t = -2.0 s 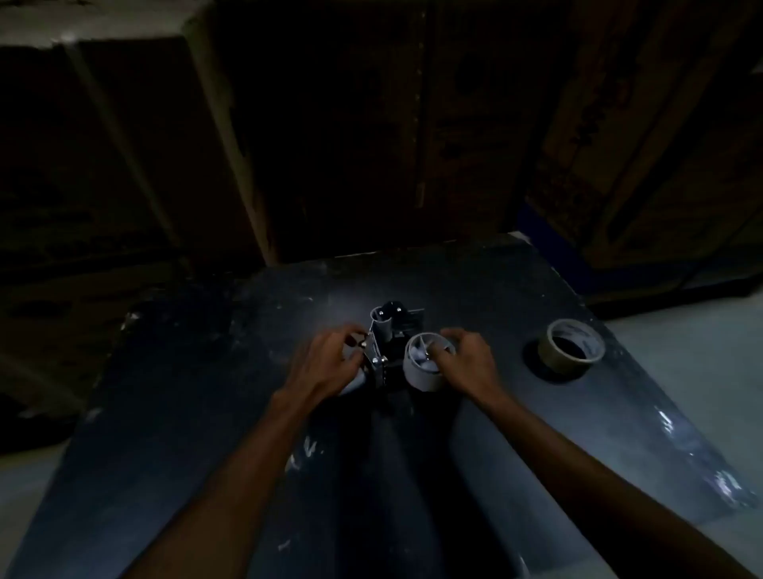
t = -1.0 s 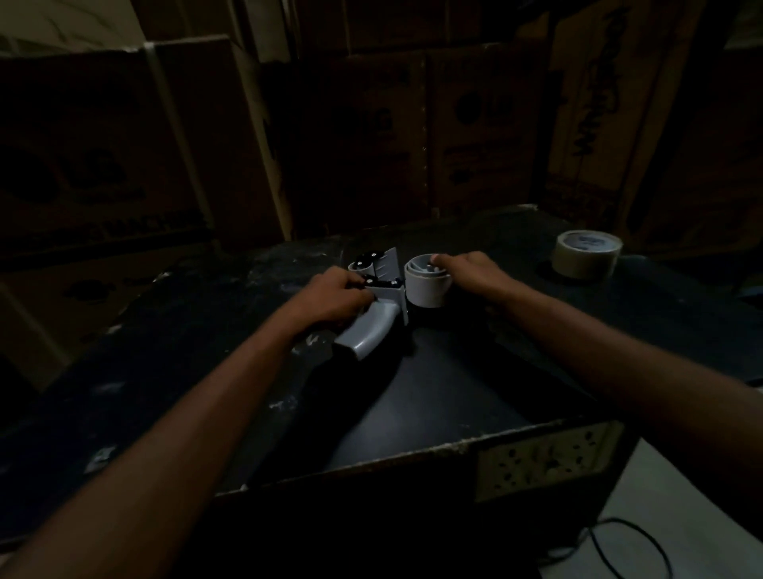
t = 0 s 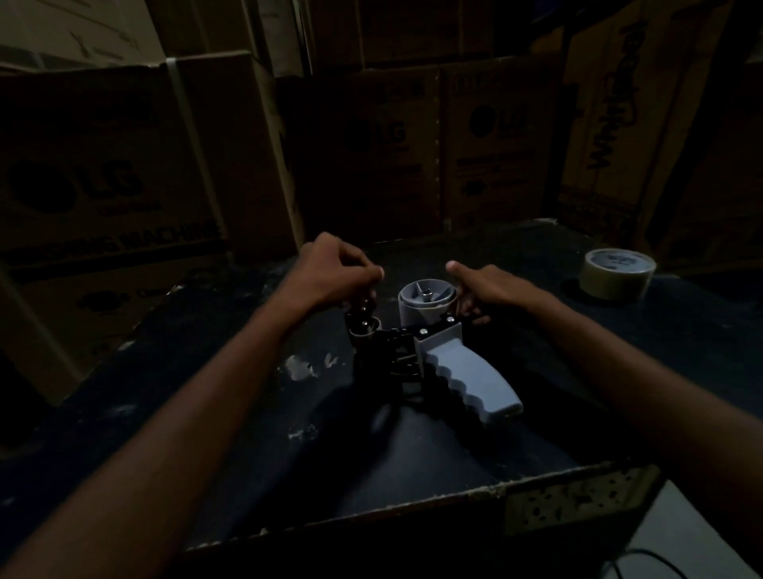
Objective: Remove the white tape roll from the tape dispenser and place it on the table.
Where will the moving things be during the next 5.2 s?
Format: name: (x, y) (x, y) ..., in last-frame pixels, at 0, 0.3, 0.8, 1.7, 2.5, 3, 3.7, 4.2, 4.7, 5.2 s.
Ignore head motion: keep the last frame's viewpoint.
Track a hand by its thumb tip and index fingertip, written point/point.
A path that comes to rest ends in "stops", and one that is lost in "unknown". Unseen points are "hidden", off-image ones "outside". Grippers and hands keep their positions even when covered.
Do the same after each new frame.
white tape roll with red core: (427, 303) (426, 303) (417, 302) (417, 302) (415, 298) (414, 298) (415, 293) stops
left hand: (380, 269)/(378, 280) (407, 281)/(400, 306) (399, 287)/(396, 294) (398, 292)/(397, 297) (394, 296)/(388, 295) (402, 272)/(404, 296) (394, 316)/(405, 286) (392, 315)/(403, 281) (391, 315)/(407, 283) (397, 310)/(411, 284)
right hand: (450, 264)/(454, 305) (447, 282)/(448, 299) (442, 283)/(441, 290) (441, 290)/(447, 286) (430, 284)/(439, 286) (423, 292)/(431, 305) (420, 311)/(423, 294) (423, 312)/(424, 295) (420, 314)/(421, 283) (426, 300)/(425, 287)

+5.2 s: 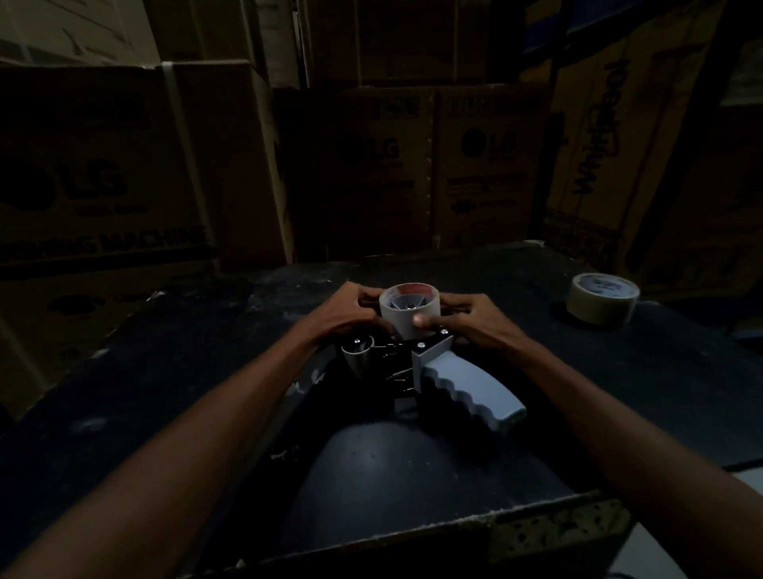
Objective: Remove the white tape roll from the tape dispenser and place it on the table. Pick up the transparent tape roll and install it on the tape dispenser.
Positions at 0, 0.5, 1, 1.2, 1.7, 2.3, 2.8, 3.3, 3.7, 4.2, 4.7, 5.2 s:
white tape roll with red core: (410, 308) (410, 310) (410, 310) (411, 307) (411, 307) (411, 306) (412, 304) (411, 298) (453, 292) (613, 353) (707, 369) (719, 370)
left hand: (388, 327)/(403, 300) (388, 303)/(384, 311) (390, 302)/(383, 312) (389, 299)/(382, 309) (392, 310)/(405, 306) (397, 340)/(404, 296) (388, 336)/(402, 308) (387, 332)/(396, 315) (400, 319)/(396, 291) (346, 313)/(346, 301) (339, 327)/(344, 317) (333, 335)/(342, 325)
right hand: (418, 318)/(417, 304) (425, 299)/(431, 305) (420, 290)/(432, 298) (409, 287)/(428, 297) (417, 307)/(419, 302) (402, 309)/(420, 307) (405, 313)/(416, 294) (407, 316)/(417, 287) (450, 301)/(469, 277) (624, 375)/(640, 345) (718, 394)/(752, 371) (621, 362)/(661, 325)

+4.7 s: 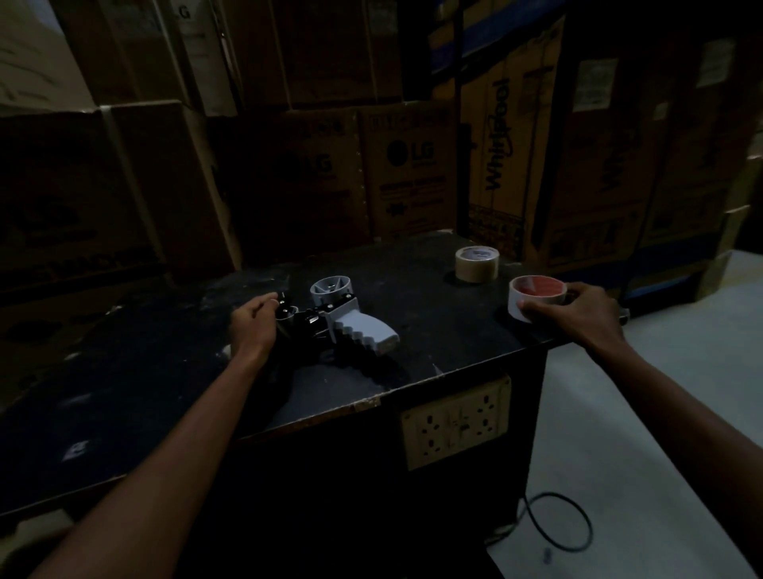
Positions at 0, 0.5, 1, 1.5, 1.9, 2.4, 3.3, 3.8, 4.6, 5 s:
tape dispenser with grey handle: (333, 319) (333, 319) (330, 321) (323, 309) (313, 269) (318, 271) (318, 277) (323, 274) (323, 292) (310, 305)
left hand: (271, 301)/(276, 295) (266, 307)/(274, 300) (263, 320)/(272, 309) (269, 320)/(256, 295) (286, 296)/(275, 249) (288, 273)/(282, 255) (284, 265)/(285, 260) (289, 290)/(291, 276) (256, 290)/(255, 280) (269, 299)/(269, 291)
right hand: (524, 308)/(551, 293) (456, 293)/(485, 268) (339, 321)/(355, 338) (336, 306)/(331, 324) (333, 264)/(322, 285) (338, 267)/(330, 283) (337, 275)/(330, 286) (343, 273)/(335, 286) (343, 292)/(335, 306) (330, 310)/(319, 323)

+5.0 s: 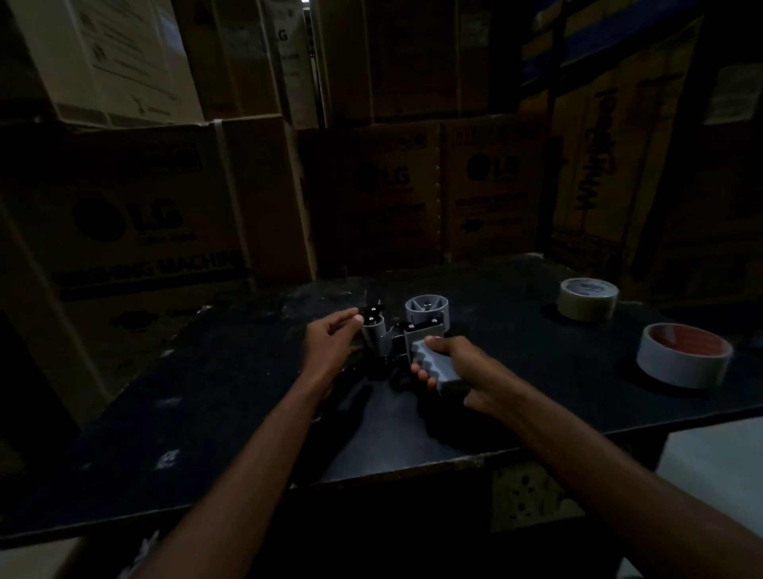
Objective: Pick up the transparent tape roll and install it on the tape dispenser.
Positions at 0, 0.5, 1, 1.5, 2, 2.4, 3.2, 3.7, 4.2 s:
transparent yellowish tape roll: (587, 300) (587, 300) (585, 296) (520, 285) (493, 296) (485, 299) (473, 308) (474, 307) (459, 311)
left hand: (359, 321)/(357, 312) (357, 321)/(355, 309) (424, 294)/(422, 272) (488, 287)/(467, 270) (470, 282)/(470, 280) (472, 300)/(469, 275) (458, 295)/(450, 275) (456, 295)/(454, 276) (439, 285)/(436, 283)
right hand: (426, 342)/(411, 355) (431, 332)/(423, 360) (566, 318)/(585, 292) (526, 272)/(526, 276) (488, 291)/(486, 276) (485, 271)/(479, 278) (485, 276)/(471, 289) (478, 282)/(468, 288) (465, 309)/(456, 292)

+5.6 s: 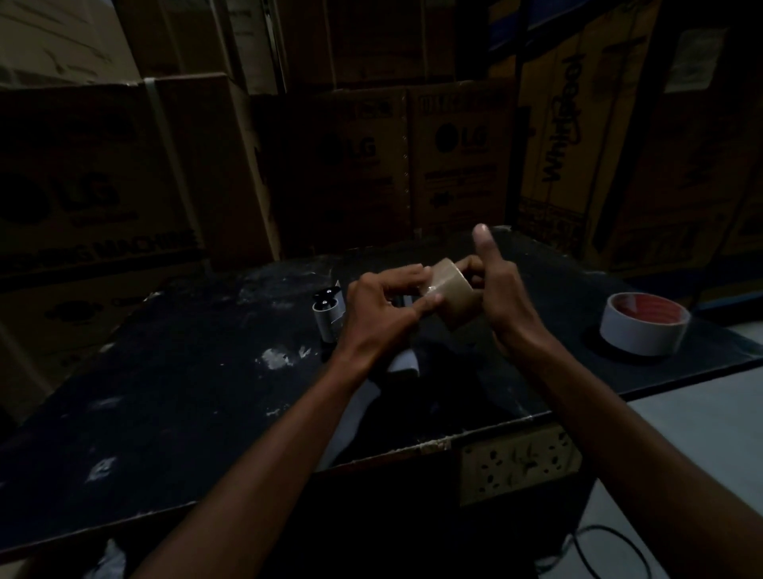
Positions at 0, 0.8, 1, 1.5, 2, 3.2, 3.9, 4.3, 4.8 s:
transparent yellowish tape roll: (451, 293) (417, 289) (410, 282) (398, 260) (383, 265) (385, 275) (386, 280) stops
left hand: (441, 295)/(426, 266) (382, 272)/(388, 272) (370, 281)/(381, 282) (339, 269)/(361, 257) (337, 251)/(355, 237) (361, 259)/(361, 260) (360, 270)/(362, 273) (361, 272)/(360, 274) (361, 275)/(361, 279)
right hand: (478, 227)/(441, 281) (413, 283)/(415, 257) (417, 281)/(403, 250) (404, 261)/(397, 220) (382, 266)/(382, 223) (389, 272)/(389, 249) (385, 287)/(388, 257) (391, 290)/(393, 261) (390, 292)/(393, 264)

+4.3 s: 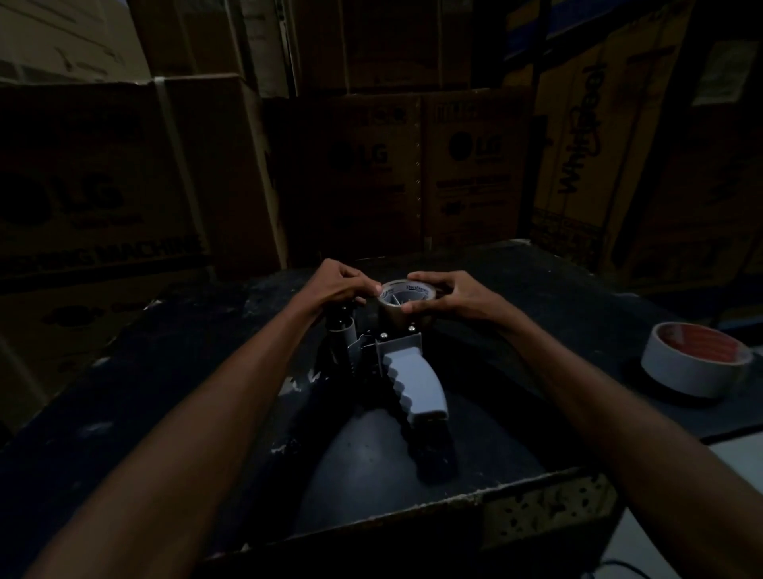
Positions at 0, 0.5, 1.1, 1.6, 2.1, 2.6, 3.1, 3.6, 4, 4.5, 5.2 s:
left hand: (377, 289)/(375, 291) (377, 292)/(377, 297) (378, 300)/(374, 301) (377, 302)/(374, 305) (378, 302)/(376, 306) (379, 305)/(375, 307) (380, 304)/(375, 307) (367, 306)/(370, 303) (373, 333)/(368, 315) (379, 323)/(376, 318) (374, 326)/(368, 319)
right hand: (410, 311)/(410, 278) (409, 313)/(411, 281) (406, 319)/(410, 283) (405, 323)/(410, 286) (410, 322)/(411, 287) (410, 323)/(411, 287) (412, 325)/(414, 289) (409, 318)/(415, 284) (417, 321)/(418, 287) (422, 324)/(420, 288) (408, 319)/(431, 315)

